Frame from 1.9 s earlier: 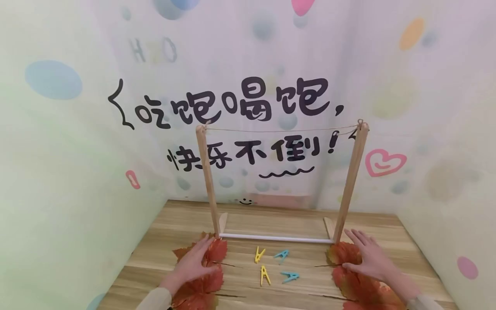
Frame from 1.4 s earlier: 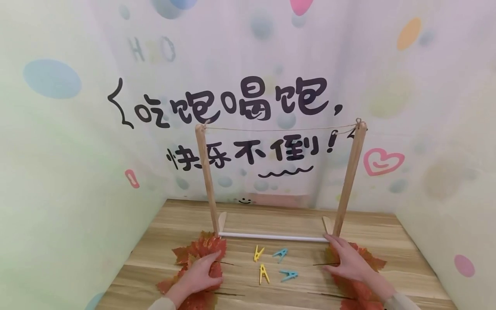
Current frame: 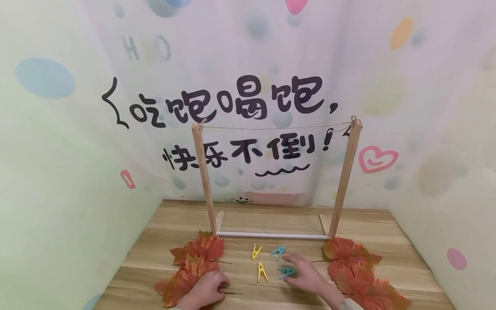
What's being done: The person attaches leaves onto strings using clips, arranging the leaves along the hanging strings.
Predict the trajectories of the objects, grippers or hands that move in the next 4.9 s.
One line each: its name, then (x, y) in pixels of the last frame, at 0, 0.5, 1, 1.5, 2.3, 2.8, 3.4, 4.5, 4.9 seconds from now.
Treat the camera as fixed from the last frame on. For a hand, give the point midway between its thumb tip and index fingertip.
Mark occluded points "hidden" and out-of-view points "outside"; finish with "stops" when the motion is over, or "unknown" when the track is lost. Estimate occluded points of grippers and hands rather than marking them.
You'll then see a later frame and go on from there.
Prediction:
red-orange leaf: (184, 283) (183, 283) (183, 282) (187, 281) (197, 290) (204, 266) (221, 240) (233, 202) (235, 193)
blue clothespin: (287, 272) (287, 272) (286, 271) (285, 272) (285, 272) (286, 269) (287, 262) (285, 231) (282, 217)
left hand: (227, 291) (227, 292) (228, 288) (229, 282) (227, 258) (228, 229) (229, 205) (231, 172) (233, 162)
right hand: (281, 267) (280, 268) (279, 269) (278, 271) (276, 274) (278, 270) (279, 263) (281, 233) (279, 216)

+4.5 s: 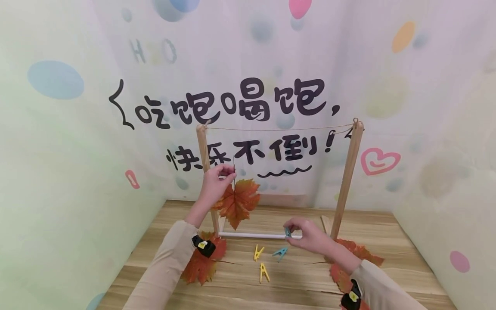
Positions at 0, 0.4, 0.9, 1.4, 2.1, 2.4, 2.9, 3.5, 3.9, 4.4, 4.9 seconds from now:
red-orange leaf: (237, 201) (239, 192) (237, 185) (237, 180) (237, 178) (238, 177) (237, 176) stops
blue clothespin: (288, 231) (285, 217) (276, 197) (267, 175) (257, 150) (252, 139) (245, 127) (239, 124) stops
left hand: (235, 172) (236, 163) (233, 153) (231, 147) stops
right hand: (283, 234) (281, 216) (275, 194) (268, 173) (261, 147) (256, 136) (249, 124) (244, 120) (242, 121) stops

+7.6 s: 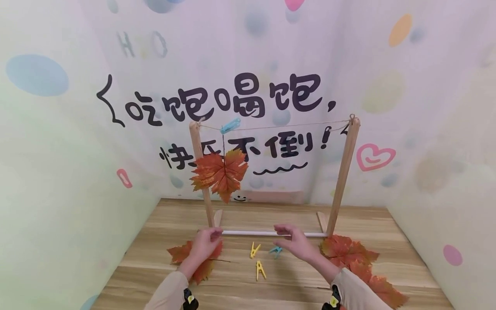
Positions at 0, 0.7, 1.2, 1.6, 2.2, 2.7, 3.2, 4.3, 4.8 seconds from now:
red-orange leaf: (194, 259) (194, 259) (195, 254) (193, 258) (194, 264) (198, 272) (213, 273) (232, 248) (244, 240)
blue clothespin: (276, 250) (276, 250) (276, 251) (275, 251) (274, 256) (274, 263) (274, 267) (283, 252) (283, 241)
left hand: (222, 236) (228, 257) (229, 261) (229, 260) (233, 258) (234, 255) (241, 241) (247, 216) (252, 210)
right hand: (273, 234) (274, 247) (270, 251) (270, 253) (270, 258) (268, 265) (270, 271) (276, 255) (277, 242)

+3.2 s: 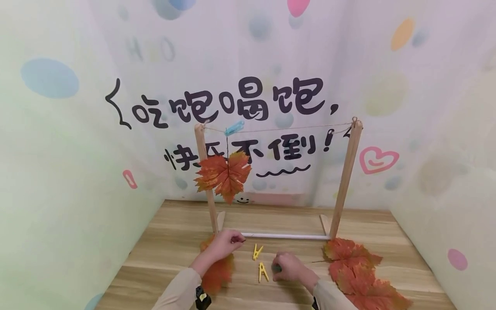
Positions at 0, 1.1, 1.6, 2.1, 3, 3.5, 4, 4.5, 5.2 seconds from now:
red-orange leaf: (216, 270) (236, 245) (248, 238) (252, 224) (258, 203) (257, 192) (256, 183) (257, 180) (257, 178)
blue clothespin: (277, 268) (285, 253) (285, 241) (287, 231) (290, 216) (288, 204) (287, 186) (282, 157) (271, 133)
left hand: (244, 242) (250, 217) (255, 211) (259, 197) (264, 173) (262, 157) (258, 146) (258, 142) (257, 140)
right hand: (272, 273) (278, 257) (279, 243) (282, 233) (284, 214) (285, 206) (287, 184) (288, 153) (278, 128)

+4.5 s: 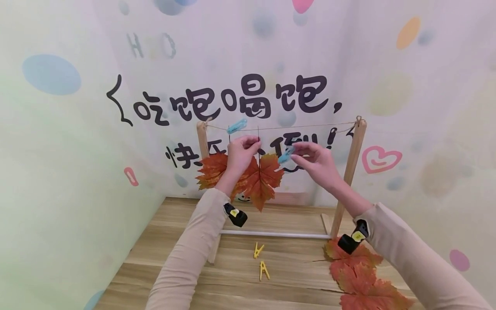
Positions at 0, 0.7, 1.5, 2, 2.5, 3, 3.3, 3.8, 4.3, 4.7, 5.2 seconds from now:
blue clothespin: (285, 156) (274, 131) (268, 125) stops
left hand: (260, 141) (259, 138) (260, 138) (260, 138) (260, 138) (260, 140) (260, 141) (255, 144) (262, 167) (265, 186) (267, 202)
right hand: (291, 152) (281, 126) (276, 119) (272, 119) (272, 119) (275, 120) (278, 125) (286, 146) (297, 176) (306, 197) (314, 222)

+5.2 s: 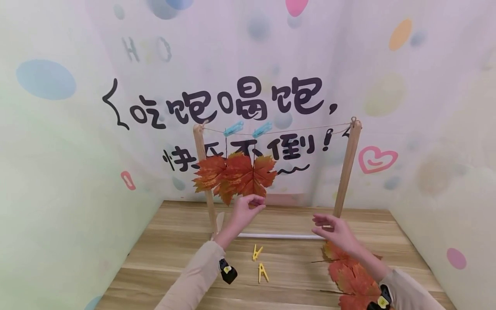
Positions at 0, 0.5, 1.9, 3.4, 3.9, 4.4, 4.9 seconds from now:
red-orange leaf: (357, 288) (357, 288) (371, 290) (348, 284) (345, 282) (342, 269) (336, 261)
yellow clothespin: (262, 273) (262, 273) (262, 273) (262, 270) (261, 269) (259, 249) (258, 219)
left hand: (264, 203) (262, 214) (255, 250) (264, 276) (260, 274) (256, 250) (255, 220)
right hand: (312, 223) (318, 251) (323, 291) (316, 249) (312, 246) (308, 229) (304, 216)

